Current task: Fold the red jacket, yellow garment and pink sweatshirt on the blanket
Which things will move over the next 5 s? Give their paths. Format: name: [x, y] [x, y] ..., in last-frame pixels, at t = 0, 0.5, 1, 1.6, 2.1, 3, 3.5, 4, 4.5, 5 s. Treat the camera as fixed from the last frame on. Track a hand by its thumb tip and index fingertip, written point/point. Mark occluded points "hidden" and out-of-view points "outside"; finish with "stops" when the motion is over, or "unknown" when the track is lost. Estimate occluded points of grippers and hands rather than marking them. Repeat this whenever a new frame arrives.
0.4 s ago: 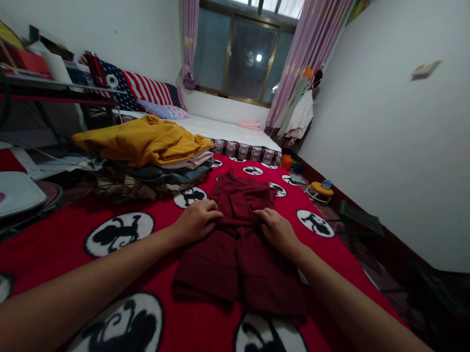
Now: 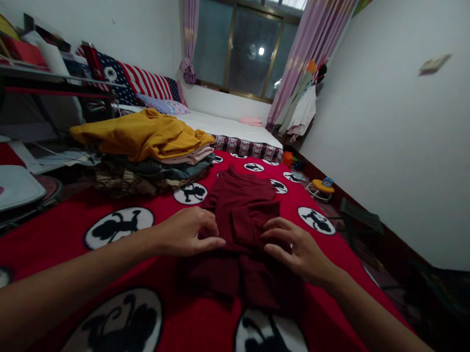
dark red zip jacket: [244, 230] [242, 230] [242, 232] [240, 246] [246, 198] [245, 196] [246, 196] [256, 194] [250, 203] [252, 203]
left hand: [224, 240]/[218, 243] [231, 206]/[233, 195] [179, 244]/[210, 229] [191, 293]/[216, 286] [226, 187]/[217, 175] [238, 186]/[234, 178] [230, 184]/[215, 169] [216, 171]/[220, 161] [229, 179]/[224, 183] [237, 193]/[237, 188]
right hand: [267, 242]/[262, 238] [257, 216]/[256, 201] [295, 264]/[277, 240] [283, 280]/[262, 268] [270, 194]/[276, 190] [257, 189]/[256, 187] [265, 190]/[269, 190] [285, 183]/[286, 174] [279, 191]/[279, 186] [268, 200]/[268, 193]

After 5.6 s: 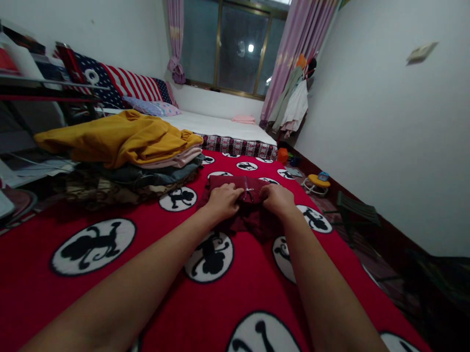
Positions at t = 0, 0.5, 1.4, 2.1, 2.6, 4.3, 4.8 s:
dark red zip jacket: [248, 207] [238, 200] [238, 196] [232, 200] [236, 209] [234, 185] [218, 202]
left hand: [238, 203]/[244, 191] [227, 184]/[233, 179] [237, 177]/[243, 172] [231, 181]/[238, 179] [220, 196]/[232, 197] [208, 156]/[193, 132] [235, 174]/[252, 170]
right hand: [265, 200]/[260, 196] [238, 210]/[248, 207] unknown

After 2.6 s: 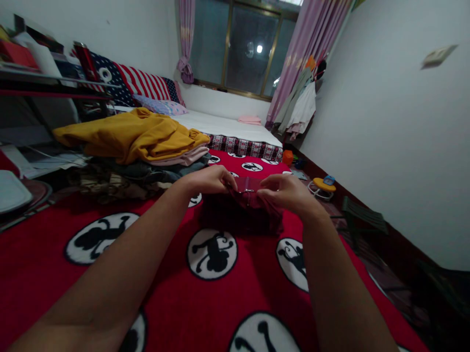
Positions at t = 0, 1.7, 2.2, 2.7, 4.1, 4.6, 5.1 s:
dark red zip jacket: [242, 208] [240, 185] [225, 200] [224, 232] [236, 203] [240, 204] [242, 203]
left hand: [227, 195]/[238, 196] [216, 154]/[203, 131] [244, 173]/[261, 170] [254, 216]/[265, 204] [213, 181]/[213, 162] [204, 202]/[204, 208] [214, 209]/[219, 202]
right hand: [260, 193]/[262, 189] [261, 179]/[262, 168] [192, 222]/[204, 206] [185, 254]/[168, 245] [263, 203]/[273, 194] [244, 211]/[245, 210] [240, 214]/[245, 212]

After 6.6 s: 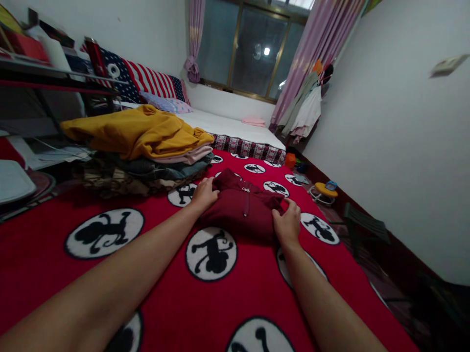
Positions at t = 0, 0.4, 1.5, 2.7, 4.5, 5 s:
dark red zip jacket: [244, 207] [239, 204] hidden [283, 177] stops
mustard yellow garment: [141, 132] [141, 132] [141, 132] [141, 132] [259, 217] [229, 233]
left hand: [217, 189]/[218, 174] [222, 186]/[215, 172] [219, 186]/[216, 176] [217, 191]/[222, 187] [241, 224]/[248, 201] [192, 181]/[192, 176]
right hand: [277, 208]/[283, 198] [258, 211]/[263, 206] unknown

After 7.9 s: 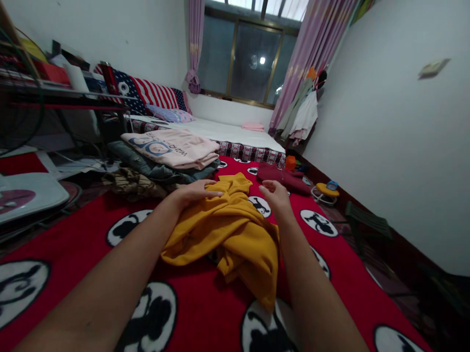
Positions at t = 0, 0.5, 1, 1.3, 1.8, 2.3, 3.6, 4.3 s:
mustard yellow garment: [228, 230] [229, 231] [245, 224] [253, 236] [227, 210] [233, 222] [239, 223] [237, 233]
left hand: [222, 195]/[218, 186] [234, 192]/[234, 185] [205, 168]/[206, 161] [251, 234]/[261, 210] unknown
right hand: [257, 184]/[260, 182] [260, 185]/[258, 187] [276, 190]/[277, 189] [266, 197]/[267, 200] [256, 195]/[254, 184] [252, 190]/[252, 192] [243, 218]/[239, 206] [264, 193]/[264, 191]

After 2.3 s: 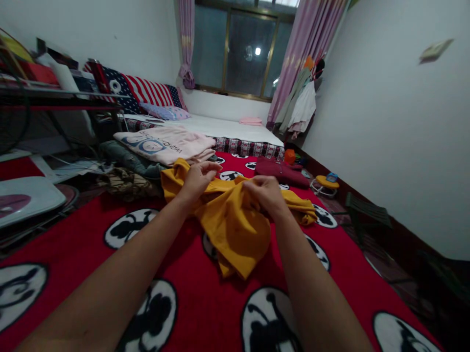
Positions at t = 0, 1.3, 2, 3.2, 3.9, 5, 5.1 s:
mustard yellow garment: [231, 217] [237, 219] [236, 228] [237, 226] [230, 239] [241, 235] [240, 236]
left hand: [219, 172]/[222, 169] [231, 175]/[233, 184] [215, 225]/[210, 228] [222, 150]/[221, 139] [179, 214]/[194, 220] unknown
right hand: [249, 185]/[250, 186] [241, 213]/[237, 202] [262, 187]/[262, 186] unknown

